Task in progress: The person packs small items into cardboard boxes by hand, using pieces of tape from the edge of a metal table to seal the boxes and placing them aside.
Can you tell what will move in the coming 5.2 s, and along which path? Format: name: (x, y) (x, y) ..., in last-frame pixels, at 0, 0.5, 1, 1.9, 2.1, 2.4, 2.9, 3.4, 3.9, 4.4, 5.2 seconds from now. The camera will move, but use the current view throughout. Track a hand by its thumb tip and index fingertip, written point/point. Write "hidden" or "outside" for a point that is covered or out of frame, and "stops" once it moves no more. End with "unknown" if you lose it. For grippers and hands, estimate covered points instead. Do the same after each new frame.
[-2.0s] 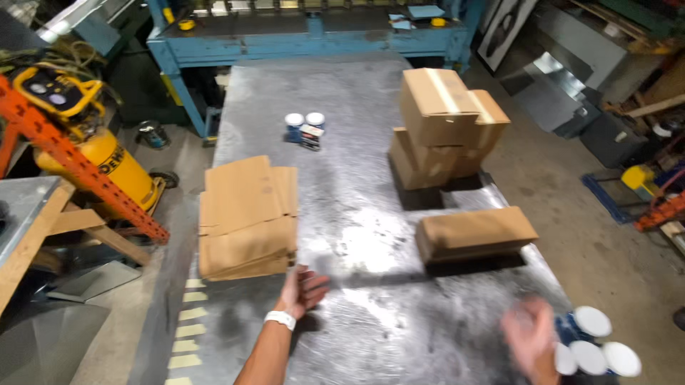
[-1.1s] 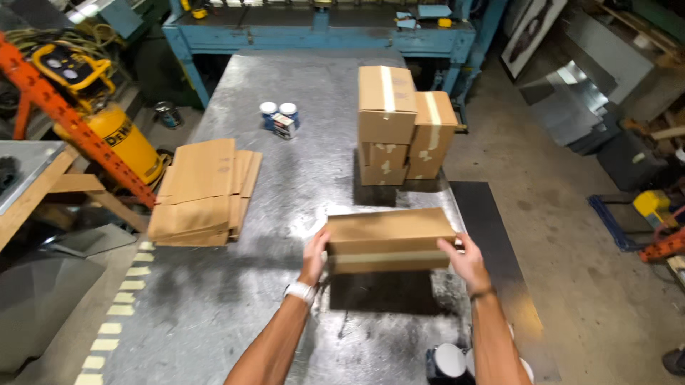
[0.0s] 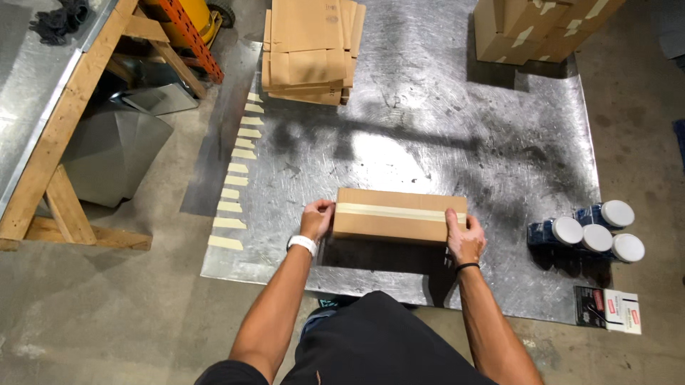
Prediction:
strip of masking tape: (399, 213) (399, 214) (398, 214) (395, 211) (394, 212) (395, 213) (399, 212) (398, 215) (383, 218) (396, 215) (417, 225)
left hand: (333, 206)/(335, 206) (334, 202)/(332, 203) (331, 204)/(333, 205) (334, 207)/(334, 214) (328, 202)/(329, 207) (317, 196)/(319, 196) (338, 209)/(342, 205) (338, 214)/(338, 209) (317, 201)/(318, 204) (324, 198)/(324, 199) (386, 212)/(381, 181)
right hand: (448, 209)/(459, 216) (449, 213)/(470, 207) (449, 215)/(469, 209) (447, 212)/(466, 207) (447, 214)/(468, 205) (448, 212)/(461, 204) (448, 213)/(461, 204) (447, 212)/(459, 204) (447, 214)/(459, 207) (348, 234)/(357, 213) (416, 187)/(421, 182)

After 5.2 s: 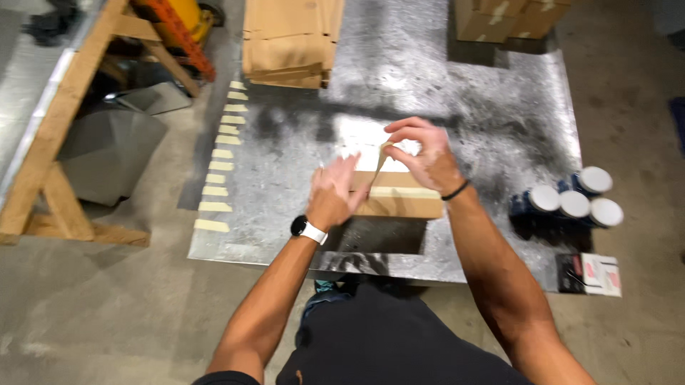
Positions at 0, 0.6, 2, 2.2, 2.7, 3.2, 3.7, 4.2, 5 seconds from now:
long cardboard box: (390, 195) (376, 192) (394, 193) (394, 193) (394, 193) (394, 193) (394, 193) (394, 193) (379, 195)
strip of masking tape: (387, 190) (561, 162) (173, 248) (189, 245) (219, 240) (223, 238) (214, 237) stops
left hand: (361, 182)/(353, 151) (385, 204)/(377, 170) (151, 248)/(158, 247) (167, 239)/(174, 241) (204, 236)/(213, 237) (213, 240)/(221, 238) (215, 241)/(218, 235) (203, 235)/(167, 217) (353, 219)/(353, 182)
right hand: (385, 153)/(389, 147) (678, 136)/(674, 131) (189, 247)/(196, 250) (207, 246)/(213, 251) (220, 243)/(230, 246) (218, 240)/(236, 242) (184, 280)/(187, 239) (253, 277)/(263, 247) (404, 220)/(407, 186)

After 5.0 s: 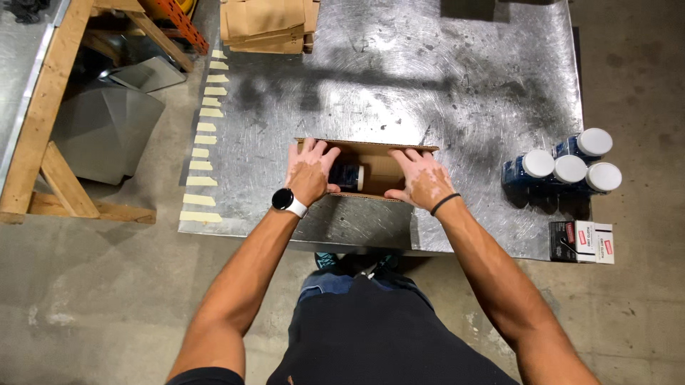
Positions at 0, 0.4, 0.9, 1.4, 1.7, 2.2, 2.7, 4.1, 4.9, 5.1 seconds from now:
long cardboard box: (367, 170) (370, 166) (361, 162) (353, 161) (363, 172) (368, 175) (368, 179) (383, 155) (373, 156) (372, 156)
blue jar with white lid: (347, 176) (347, 176) (339, 174) (367, 163) (556, 123) (566, 127) (550, 139) stops
left hand: (337, 195)/(337, 157) (334, 186)/(315, 140) (332, 185)/(318, 137) (334, 184)/(320, 138) (348, 191)/(331, 146) (358, 195)/(332, 154) (358, 198)/(332, 157) (295, 161)/(293, 146) (313, 162)/(308, 141) (314, 163)/(308, 142)
right hand: (389, 195)/(393, 160) (414, 189)/(437, 146) (338, 190)/(353, 179) (364, 175)/(372, 145) (550, 114)/(589, 88) (550, 116)/(582, 103) (547, 142)/(546, 135) (443, 166)/(448, 162) (438, 147)/(449, 139) (444, 144)/(451, 142)

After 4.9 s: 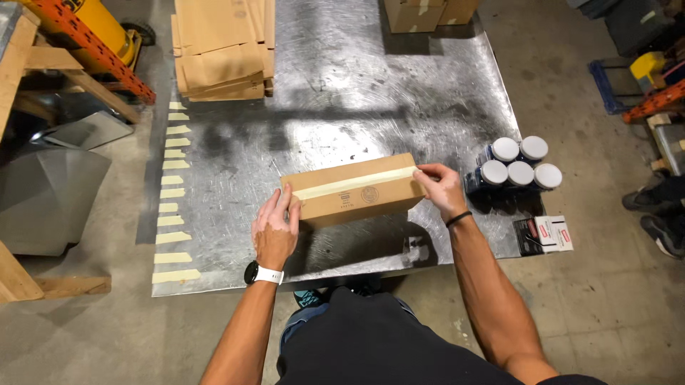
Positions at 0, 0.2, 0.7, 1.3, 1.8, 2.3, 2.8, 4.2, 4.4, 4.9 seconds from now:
strip of masking tape: (353, 183) (356, 183) (320, 191) (302, 155) (293, 218) (195, 303) (215, 288) hidden (211, 278) (211, 278)
left hand: (299, 205)/(290, 185) (300, 206)/(290, 186) (300, 206)/(289, 187) (295, 209)/(287, 191) (286, 208)/(287, 196) (199, 310)/(204, 314) (215, 296)/(218, 300) (252, 277)/(248, 298) (279, 195)/(277, 198) (329, 225)/(315, 183)
right hand: (411, 173)/(418, 164) (415, 169)/(420, 167) (352, 171)/(353, 178) (319, 130)/(321, 133) (282, 208)/(286, 200) (188, 290)/(192, 283) (211, 275)/(217, 268) (388, 179)/(385, 202) (437, 158)/(432, 163) (393, 208)/(384, 173)

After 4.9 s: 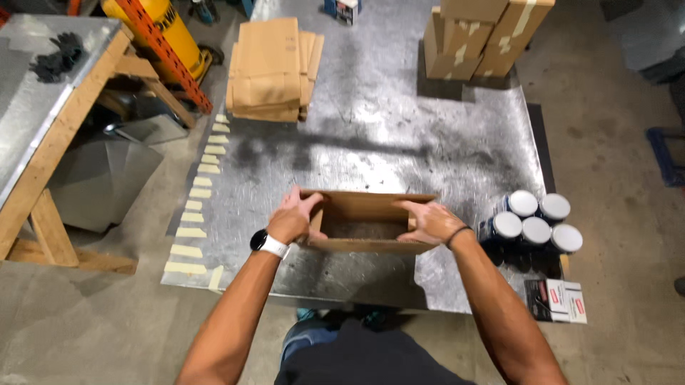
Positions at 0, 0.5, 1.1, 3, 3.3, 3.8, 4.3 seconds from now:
long cardboard box: (367, 220) (377, 234) (385, 205) (269, 59) stops
wide cardboard box with printed stamp: (473, 9) (473, 9) (473, 9) (473, 9) (473, 9) (473, 9) outside
left hand: (330, 248)/(324, 206) (293, 238)/(287, 199) (385, 287)/(385, 258) (279, 95)/(283, 113) (327, 134)/(331, 147) (402, 82)/(402, 97) (452, 18)/(444, 22)
right hand: (395, 243)/(394, 207) (440, 233)/(462, 219) (390, 239)/(397, 236) (397, 267)/(392, 271) (414, 219)/(404, 233) (505, 93)/(489, 114) (545, 32)/(523, 37)

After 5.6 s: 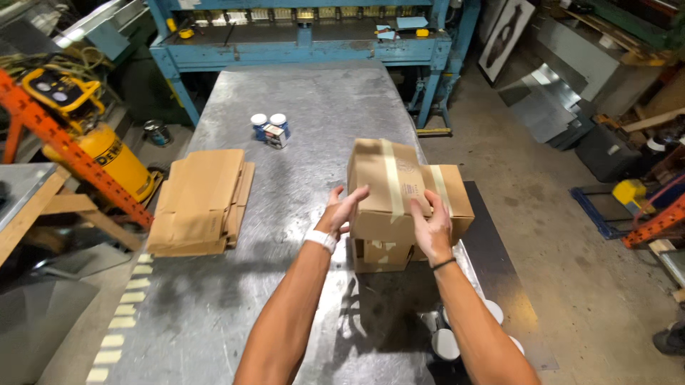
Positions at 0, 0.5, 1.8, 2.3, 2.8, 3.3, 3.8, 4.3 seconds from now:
wide cardboard box with printed stamp: (387, 187) (285, 293) outside outside outside outside outside outside
strip of masking tape: (393, 179) (288, 281) (313, 360) (295, 364) outside outside outside outside
left hand: (361, 184)/(342, 184) (246, 275)/(254, 249) outside/(297, 352) outside/(277, 356) outside outside outside outside
right hand: (425, 203)/(432, 194) (358, 265)/(377, 235) (328, 353)/(344, 351) (294, 358)/(306, 355) (195, 370)/(206, 368) (166, 369)/(184, 359) outside outside

